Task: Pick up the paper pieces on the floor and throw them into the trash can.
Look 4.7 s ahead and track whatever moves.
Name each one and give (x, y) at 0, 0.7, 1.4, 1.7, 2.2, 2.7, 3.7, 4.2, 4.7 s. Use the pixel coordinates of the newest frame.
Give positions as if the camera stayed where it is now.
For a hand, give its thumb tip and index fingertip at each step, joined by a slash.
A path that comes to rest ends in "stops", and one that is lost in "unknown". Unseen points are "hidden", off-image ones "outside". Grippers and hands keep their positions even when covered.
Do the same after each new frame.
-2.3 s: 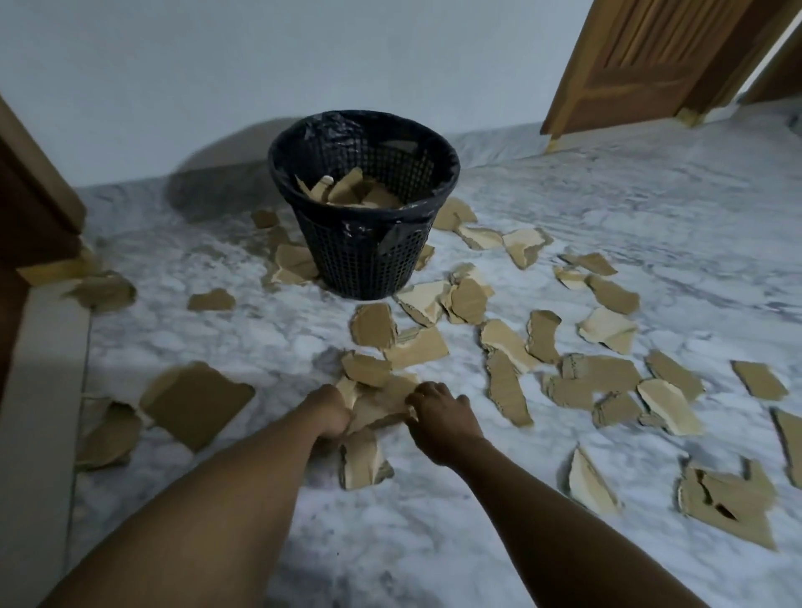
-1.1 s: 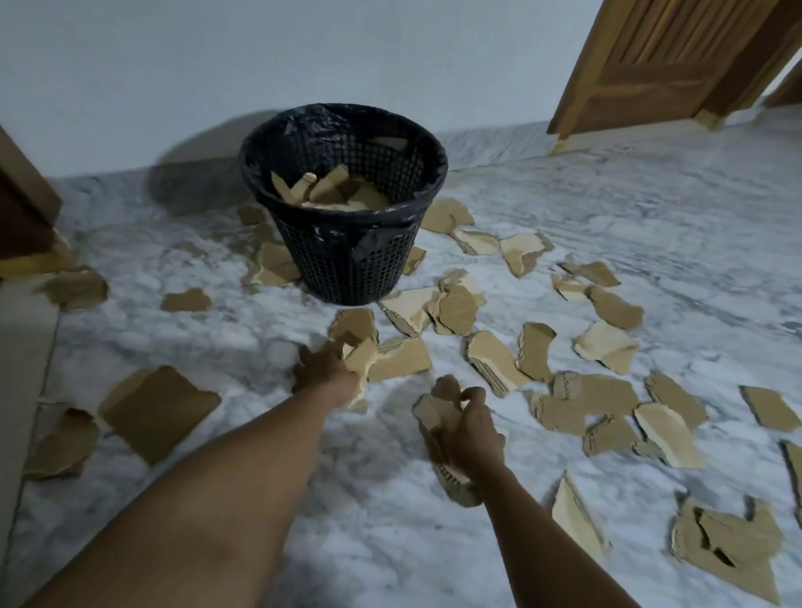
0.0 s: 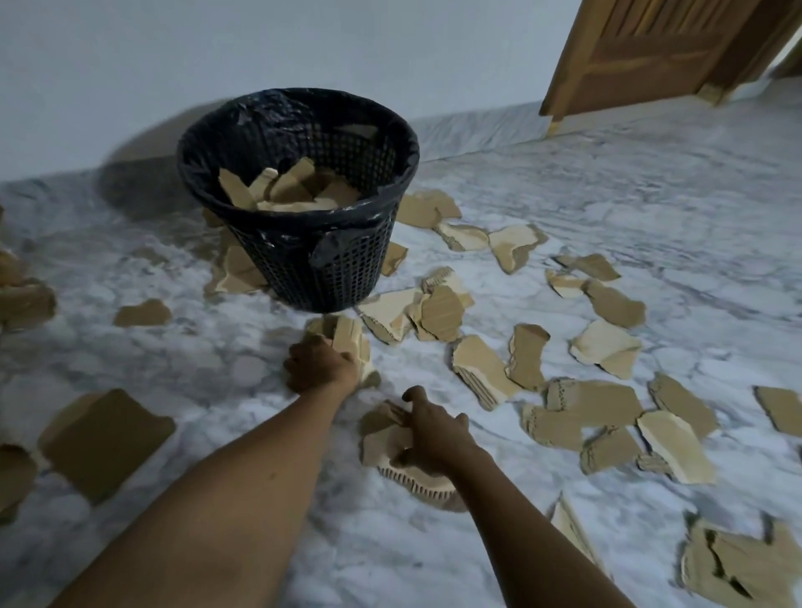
bunch of torn cardboard pieces: (347, 345) (343, 361) outside (617, 607) (534, 419) (542, 347) (622, 491) (606, 490) outside
bunch of torn cardboard pieces: (401, 454) (420, 375) (687, 370) (583, 462) (588, 475) (605, 423) (711, 481) (753, 465) (782, 556)
left hand: (347, 354)/(323, 347) (352, 366)/(316, 357) (578, 589)/(587, 547) (583, 568)/(590, 538) (545, 430)/(537, 414) (543, 353)/(510, 346) (621, 492)/(590, 440) (609, 492)/(596, 463) (716, 601)/(705, 550)
right hand: (393, 463)/(406, 408) (426, 395)/(429, 360) (661, 367)/(661, 346) (568, 446)/(563, 428) (548, 443)/(540, 435) (590, 418)/(585, 384) (686, 452)/(698, 459) (739, 449)/(742, 436) (752, 536)/(751, 523)

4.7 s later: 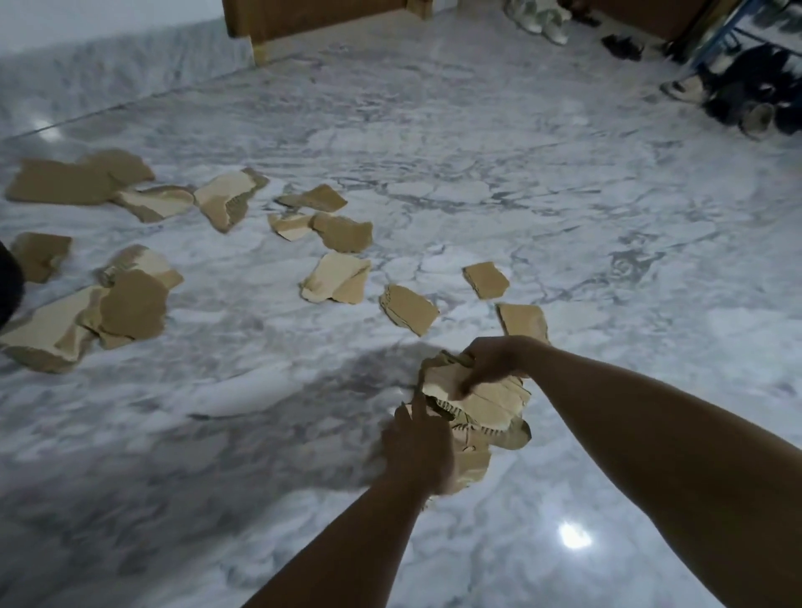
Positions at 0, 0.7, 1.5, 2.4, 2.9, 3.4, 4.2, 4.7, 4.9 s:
bunch of torn cardboard pieces: (461, 458) (462, 441) (431, 342) (388, 337) outside outside hidden hidden hidden
bunch of torn cardboard pieces: (479, 399) (515, 341) (479, 295) (447, 296) (37, 50) outside outside stops
left hand: (435, 462)/(430, 423) (447, 436)/(441, 400) (424, 335)/(422, 312) (370, 330)/(363, 320) outside outside unknown
right hand: (455, 395)/(462, 382) (503, 323)/(519, 338) (465, 277)/(484, 287) (437, 280)/(455, 279) outside outside unknown

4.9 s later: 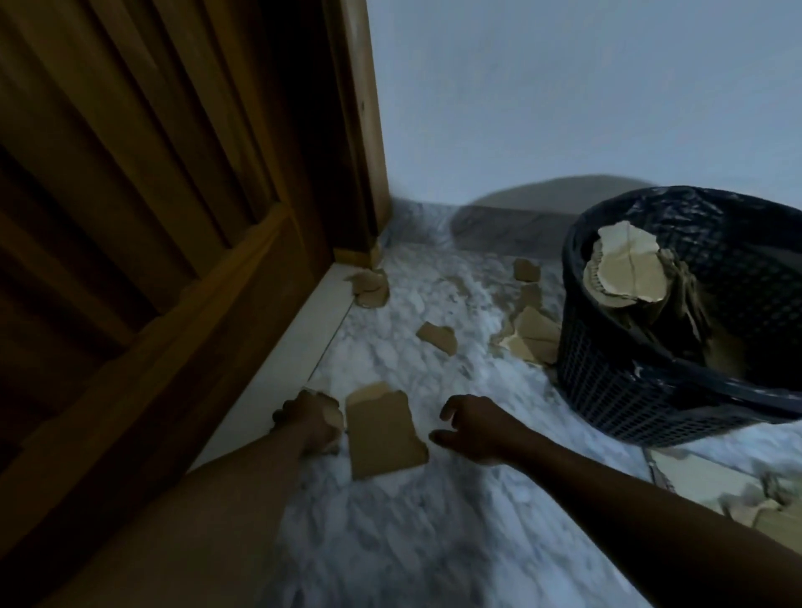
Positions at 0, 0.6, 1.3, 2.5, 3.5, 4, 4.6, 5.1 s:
small stack of cardboard pieces: (323, 420) (402, 433) (402, 383) (404, 382) (404, 385) (404, 388) (400, 389) (420, 377)
small bunch of cardboard scraps: (531, 336) (531, 336) (474, 354) (386, 283) hidden hidden (466, 330) (497, 403)
left hand: (337, 427)/(310, 394) (411, 421)/(363, 398) (408, 381)/(367, 343) (408, 375)/(374, 345) (407, 379)/(373, 347) (408, 381)/(374, 346) (404, 382)/(368, 346) (420, 356)/(401, 321)
right hand: (430, 432)/(443, 415) (473, 356)/(490, 335) (467, 383)/(504, 333) (384, 269)/(405, 276) unknown

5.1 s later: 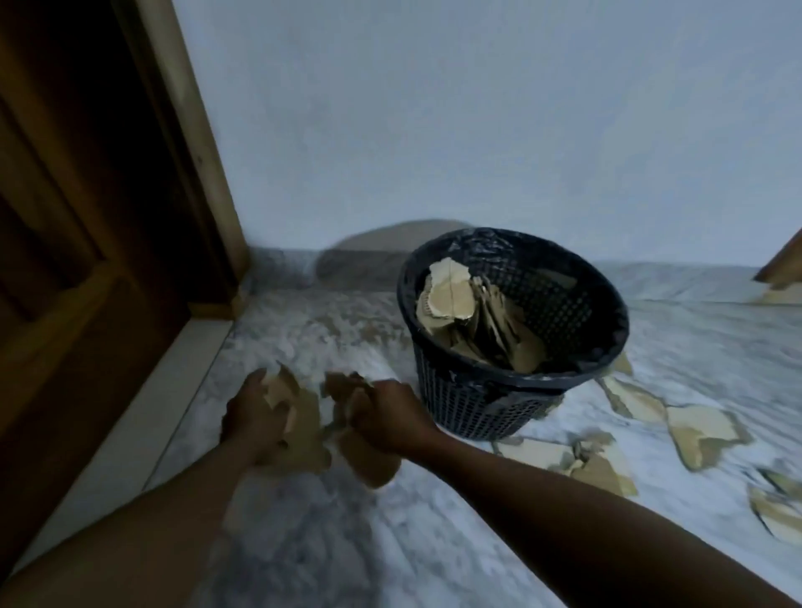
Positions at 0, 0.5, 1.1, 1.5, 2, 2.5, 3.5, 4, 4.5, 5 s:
black mesh trash can: (508, 335) (508, 335) (485, 341) (592, 286) (771, 291) (784, 296) (798, 293) stops
small stack of cardboard pieces: (292, 422) (458, 253) (508, 317) hidden hidden hidden hidden hidden hidden hidden
small bunch of cardboard scraps: (361, 432) (536, 264) (550, 338) hidden hidden hidden hidden hidden hidden hidden
bunch of pale cardboard pieces: (535, 454) (535, 454) (535, 454) (535, 454) (535, 454) (537, 459) (540, 471) (528, 471) (538, 441) (580, 470)
bunch of brown cardboard pieces: (601, 474) (601, 474) (601, 474) (601, 474) (601, 474) (601, 474) (586, 505) (676, 506) (677, 494) (710, 516)
left hand: (288, 401)/(265, 368) (455, 227)/(413, 184) (451, 330)/(418, 308) (591, 246)/(565, 253) (734, 287)/(749, 270) (727, 302)/(772, 260) (555, 481)/(551, 431) (546, 455)/(527, 438) (560, 426)/(529, 423) (584, 464)/(573, 422)
right hand: (354, 399)/(359, 413) (576, 216)/(566, 238) (588, 350)/(588, 369) (729, 305)/(708, 314) (798, 306)/(788, 305) outside (604, 491)/(594, 457) (688, 487)/(690, 480) (681, 466)/(680, 460) (717, 492)/(711, 477)

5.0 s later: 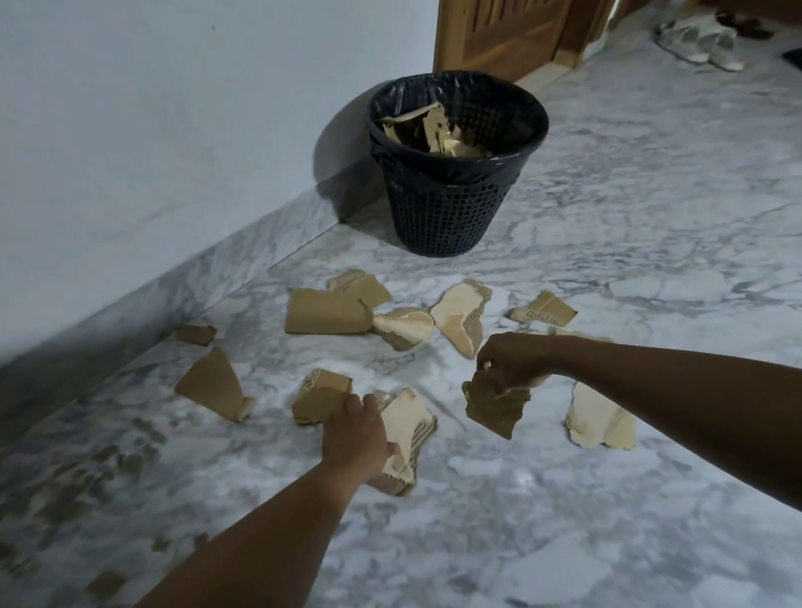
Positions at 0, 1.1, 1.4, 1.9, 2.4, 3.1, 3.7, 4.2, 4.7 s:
bunch of pale cardboard pieces: (401, 439) (439, 441) (453, 431) (467, 417) (470, 304) (505, 297) (437, 344) (411, 361) (350, 400)
bunch of brown cardboard pieces: (496, 402) (603, 374) (598, 376) (571, 370) (545, 375) (551, 377) (552, 345) (561, 357) (460, 343)
left hand: (399, 442)/(369, 405) (445, 437)/(427, 401) (462, 427)/(442, 392) (477, 415)/(460, 373) (466, 316)/(450, 276) (502, 303)/(492, 279) (437, 338)/(431, 312) (410, 352)/(395, 327) (342, 398)/(307, 367)
right hand: (491, 393)/(482, 374) (588, 344)/(592, 339) (580, 364)/(584, 346) (561, 362)/(567, 350) (527, 368)/(528, 340) (536, 360)/(540, 339) (543, 327)/(561, 311) (552, 345)/(549, 312) (435, 340)/(437, 309)

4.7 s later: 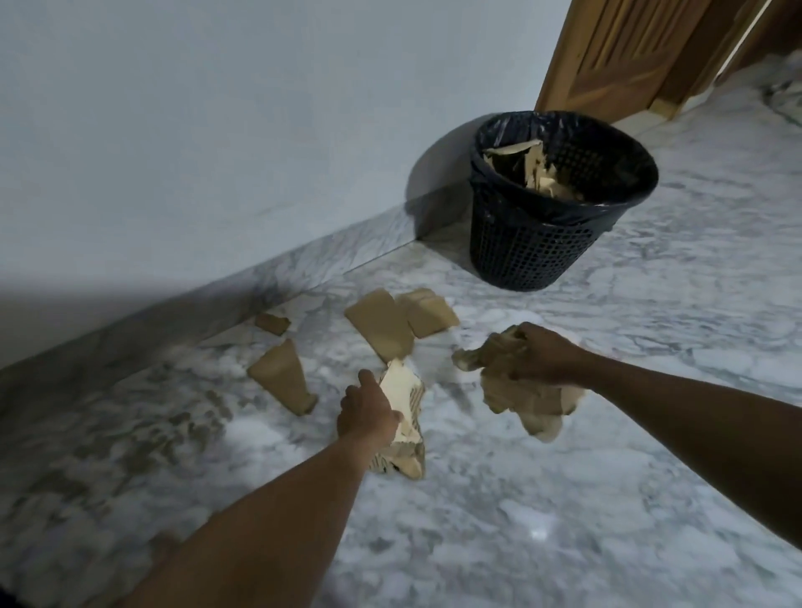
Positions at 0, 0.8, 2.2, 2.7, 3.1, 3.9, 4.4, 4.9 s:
bunch of pale cardboard pieces: (401, 416) (294, 391) (287, 361) (290, 358) (325, 330) (550, 82) (573, 114) (557, 150)
bunch of brown cardboard pieces: (524, 382) (388, 346) (411, 321) (409, 324) (461, 343) (737, 2) (729, 22) (667, 102)
left hand: (399, 414)/(369, 376) (304, 368)/(262, 342) (298, 353)/(296, 316) (298, 355)/(297, 319) (339, 322)/(346, 299) (557, 104)/(550, 95) (569, 138)/(558, 153) (572, 170)/(550, 181)
right hand: (504, 376)/(508, 344) (381, 343)/(389, 340) (403, 321)/(429, 300) (400, 327)/(406, 290) (441, 325)/(452, 324) (680, 77)/(710, 53) (647, 94)/(677, 81) (595, 168)/(609, 180)

